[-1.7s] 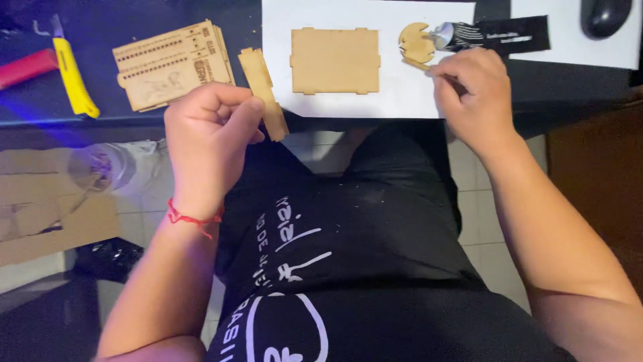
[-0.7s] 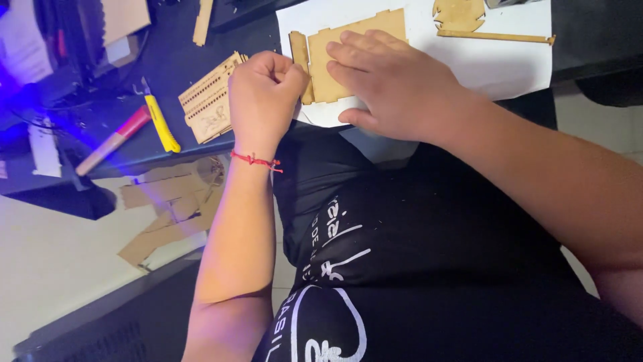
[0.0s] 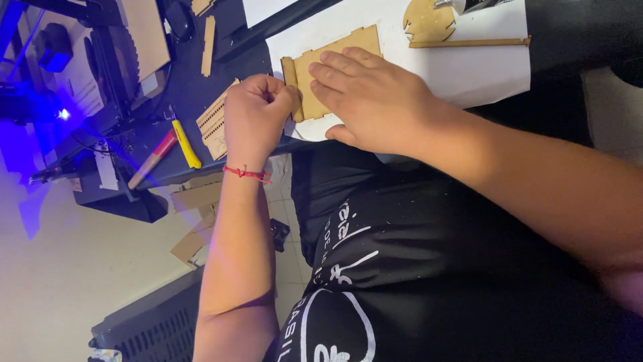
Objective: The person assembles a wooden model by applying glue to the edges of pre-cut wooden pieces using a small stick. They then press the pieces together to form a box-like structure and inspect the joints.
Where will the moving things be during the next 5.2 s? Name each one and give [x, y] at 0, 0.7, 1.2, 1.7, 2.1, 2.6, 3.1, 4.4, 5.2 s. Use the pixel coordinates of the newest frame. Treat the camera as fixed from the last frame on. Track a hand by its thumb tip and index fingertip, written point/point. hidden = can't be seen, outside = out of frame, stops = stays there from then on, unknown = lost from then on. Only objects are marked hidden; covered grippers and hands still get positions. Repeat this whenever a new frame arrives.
short notched wooden side piece: [292, 88] [295, 78] [279, 84] [269, 100] [248, 111] [258, 96] [251, 83] stops
long notched wooden strip with ring end: hidden hidden hidden hidden outside outside outside [296, 13] outside
left hand: [289, 94]/[287, 110] [287, 88]/[292, 105] [288, 88]/[288, 103] [290, 84]/[293, 94] [287, 87]/[290, 90] [299, 85]/[299, 84] [231, 32]/[248, 36] [292, 75]/[314, 17] outside
right hand: [332, 135]/[314, 82] [330, 137]/[316, 82] [332, 140]/[311, 88] [334, 140]/[310, 88] [324, 103]/[324, 84] [324, 103]/[327, 103] [333, 97]/[330, 100] [509, 20]/outside [500, 35]/outside

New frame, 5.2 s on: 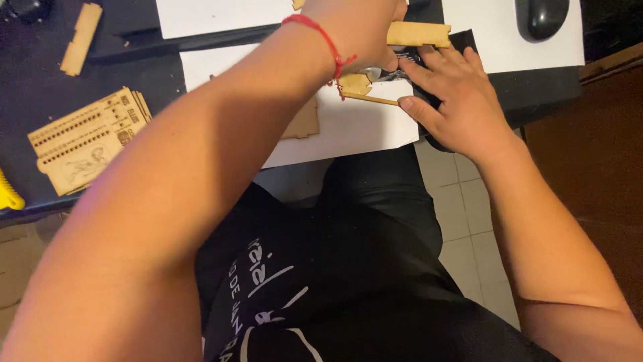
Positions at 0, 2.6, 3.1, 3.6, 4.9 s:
thin wooden glue stick: [380, 101] [377, 103] [380, 104] [386, 87] [381, 85]
long notched wooden strip with ring end: [397, 33] hidden [403, 21] hidden [339, 57]
right hand: [404, 99]/[401, 61] [386, 111]/[385, 114] [387, 110]/[384, 107] [399, 96]/[396, 94] [388, 92]/[385, 87]

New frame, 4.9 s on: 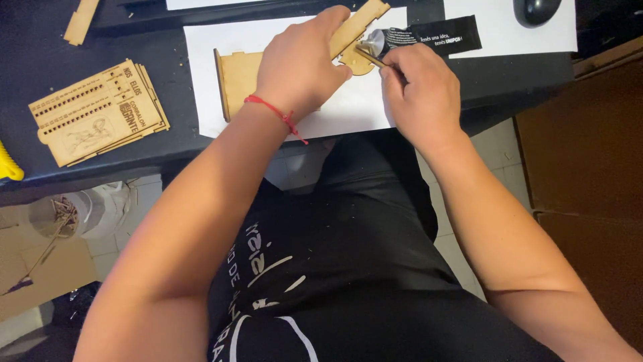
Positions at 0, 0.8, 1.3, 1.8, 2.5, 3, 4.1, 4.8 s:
thin wooden glue stick: [384, 64] [377, 68] [388, 72] [407, 58] [420, 102] [376, 117] [362, 107] [374, 112]
long notched wooden strip with ring end: [344, 35] [346, 41] [344, 45] [324, 14] [287, 109] [313, 142] [316, 157] [320, 161]
left hand: [338, 71]/[344, 24] [337, 71]/[337, 41] [337, 76]/[337, 40] [341, 56]/[328, 37] [273, 103]/[318, 129] [313, 150]/[310, 167] [317, 167]/[318, 175] [318, 171]/[320, 178]
right hand: [391, 71]/[388, 67] [388, 75]/[381, 72] [402, 69]/[391, 76] [420, 61]/[407, 73] [431, 108]/[424, 109] [384, 126]/[381, 112] [370, 109]/[364, 100] [392, 111]/[377, 106]

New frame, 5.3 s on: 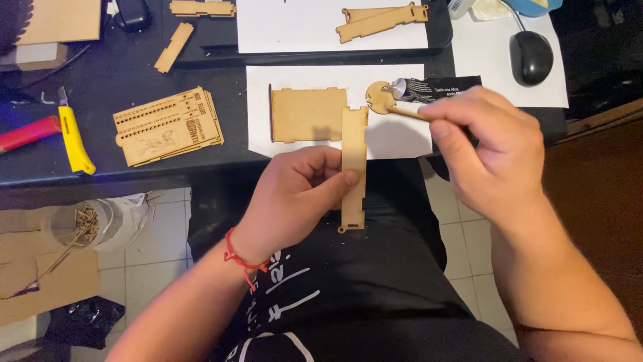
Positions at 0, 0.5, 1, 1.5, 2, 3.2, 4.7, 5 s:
thin wooden glue stick: [422, 117] [395, 143] [402, 146] [409, 157] [405, 148] [410, 168] [427, 166] [429, 165]
long notched wooden strip with ring end: [354, 169] [359, 166] [362, 167] [363, 165] [364, 158] [371, 156] [385, 149] [382, 147]
left hand: [352, 176]/[354, 181] [358, 173]/[348, 187] [361, 174]/[353, 186] [360, 174]/[351, 188] [360, 169]/[358, 180] [362, 163]/[353, 191] [372, 158]/[342, 188] [368, 155]/[337, 183]
right hand: [435, 118]/[423, 113] [404, 145]/[401, 139] [415, 145]/[411, 143] [428, 146]/[423, 149] [428, 143]/[421, 141] [430, 157]/[425, 168] [448, 153]/[437, 157] [456, 149]/[445, 157]

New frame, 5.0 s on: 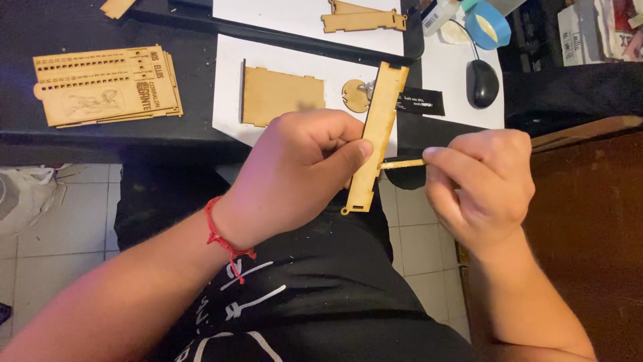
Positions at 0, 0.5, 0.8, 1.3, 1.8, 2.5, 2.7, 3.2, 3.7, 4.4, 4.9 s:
thin wooden glue stick: [412, 163] [407, 169] [402, 174] [400, 179] [401, 178] [392, 205] [392, 198] [398, 197] [393, 193] [391, 202] [402, 163]
long notched wooden strip with ring end: [377, 138] [375, 138] [373, 139] [376, 149] [377, 144] [374, 142] [372, 137] [369, 133] [369, 137] [370, 133] [325, 85]
left hand: [361, 145]/[327, 169] [363, 147]/[331, 172] [362, 147]/[340, 175] [366, 152]/[354, 178] [366, 154]/[345, 183] [363, 149]/[349, 178] [363, 148]/[351, 173] [355, 142]/[341, 168] [354, 146]/[338, 172] [358, 142]/[344, 167] [320, 97]/[328, 106]
right hand: [438, 150]/[429, 156] [428, 158]/[428, 167] [425, 166]/[426, 178] [420, 176]/[414, 174] [422, 178]/[414, 176] [410, 201]/[405, 198] [411, 196]/[405, 192] [419, 190]/[411, 191] [415, 190]/[405, 190] [407, 200]/[400, 200] [418, 170]/[403, 166]

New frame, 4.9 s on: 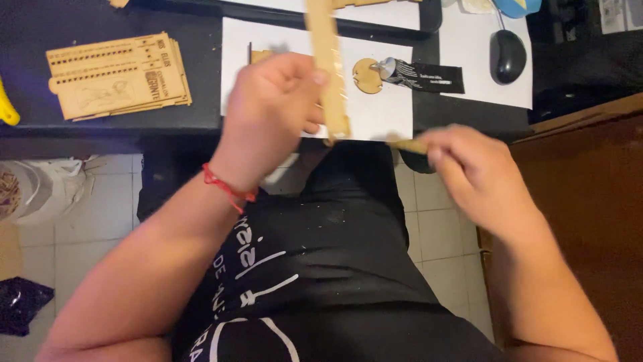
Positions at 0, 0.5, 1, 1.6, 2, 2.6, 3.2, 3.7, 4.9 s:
thin wooden glue stick: [414, 146] [385, 95] [381, 87] [425, 28] [419, 29] [382, 93] [380, 81] [405, 48] [441, 48]
long notched wooden strip with ring end: [329, 65] [349, 73] [339, 80] [336, 83] [340, 74] [330, 70] [323, 89] [316, 90] [339, 50]
left hand: [324, 78]/[333, 88] [344, 75]/[340, 91] [333, 83]/[336, 93] [331, 85]/[334, 97] [332, 79]/[335, 91] [325, 79]/[328, 88] [318, 91]/[326, 97] [309, 96]/[315, 106] [333, 59]/[339, 66]
right hand: [431, 153]/[415, 149] [398, 108]/[386, 93] [395, 100]/[382, 87] [429, 14]/[427, 49] [424, 33]/[422, 56] [395, 100]/[400, 121] [392, 88]/[393, 95] [417, 65]/[418, 72] [453, 59]/[443, 52]

